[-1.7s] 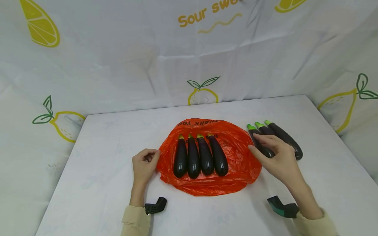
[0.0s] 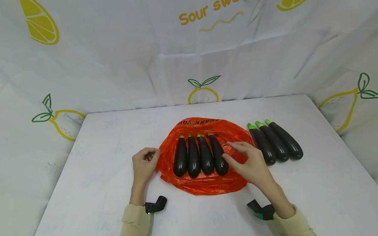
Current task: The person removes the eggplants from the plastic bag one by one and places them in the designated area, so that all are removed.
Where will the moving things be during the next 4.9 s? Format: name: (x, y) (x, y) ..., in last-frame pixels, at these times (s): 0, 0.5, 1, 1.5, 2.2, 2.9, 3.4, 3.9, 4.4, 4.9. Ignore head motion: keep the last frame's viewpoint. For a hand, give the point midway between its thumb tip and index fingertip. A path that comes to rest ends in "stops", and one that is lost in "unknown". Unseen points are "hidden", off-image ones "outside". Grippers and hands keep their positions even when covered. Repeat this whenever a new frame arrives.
dark purple eggplant: (219, 155) (219, 155) (219, 155) (218, 154) (218, 154) (218, 153) (219, 153) (218, 153) (220, 153) (225, 150)
right hand: (231, 151) (225, 154) (224, 155) (223, 157) (223, 156) (224, 156) (226, 156) (226, 158) (227, 158) (233, 155)

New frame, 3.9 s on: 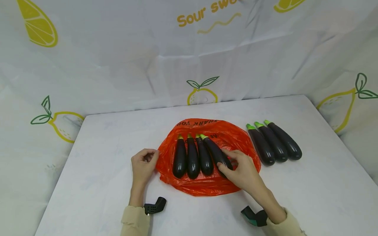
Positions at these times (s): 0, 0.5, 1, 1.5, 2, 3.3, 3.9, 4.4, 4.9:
dark purple eggplant: (217, 154) (219, 153) (224, 151) (232, 146) (238, 144) (260, 131) (271, 128) (284, 126) (293, 126)
right hand: (225, 158) (226, 158) (232, 156) (240, 151) (247, 149) (270, 137) (280, 133) (295, 130) (306, 129)

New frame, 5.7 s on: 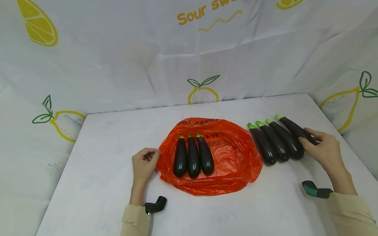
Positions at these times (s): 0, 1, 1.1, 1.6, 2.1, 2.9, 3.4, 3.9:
right hand: (309, 133) (309, 137) (309, 137) (309, 138) (309, 135) (290, 135) (275, 136) (264, 135)

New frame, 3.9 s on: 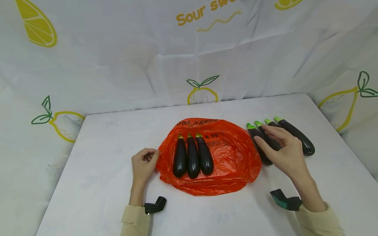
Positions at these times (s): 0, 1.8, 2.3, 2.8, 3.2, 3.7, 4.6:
dark purple eggplant: (205, 155) (205, 155) (205, 155) (204, 153) (204, 153) (208, 153) (212, 154)
right hand: (264, 135) (212, 155) (208, 157) (208, 158) (209, 158) (213, 157) (219, 160)

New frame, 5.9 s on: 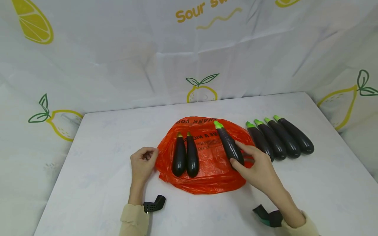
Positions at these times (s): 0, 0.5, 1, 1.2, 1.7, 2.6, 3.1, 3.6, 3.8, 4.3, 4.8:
dark purple eggplant: (230, 144) (238, 140) (252, 134) (256, 132) (264, 130) (302, 121) (311, 124) (309, 128) (307, 129) stops
right hand: (238, 152) (249, 149) (262, 142) (268, 140) (276, 137) (314, 127) (325, 128) (324, 133) stops

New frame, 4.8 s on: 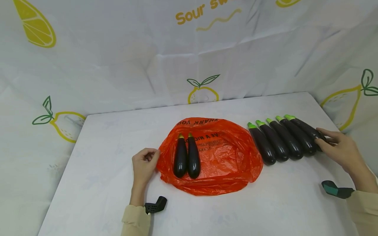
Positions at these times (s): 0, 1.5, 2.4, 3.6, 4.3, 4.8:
right hand: (324, 135) (297, 132) (253, 138) (202, 152) (196, 156) (196, 157)

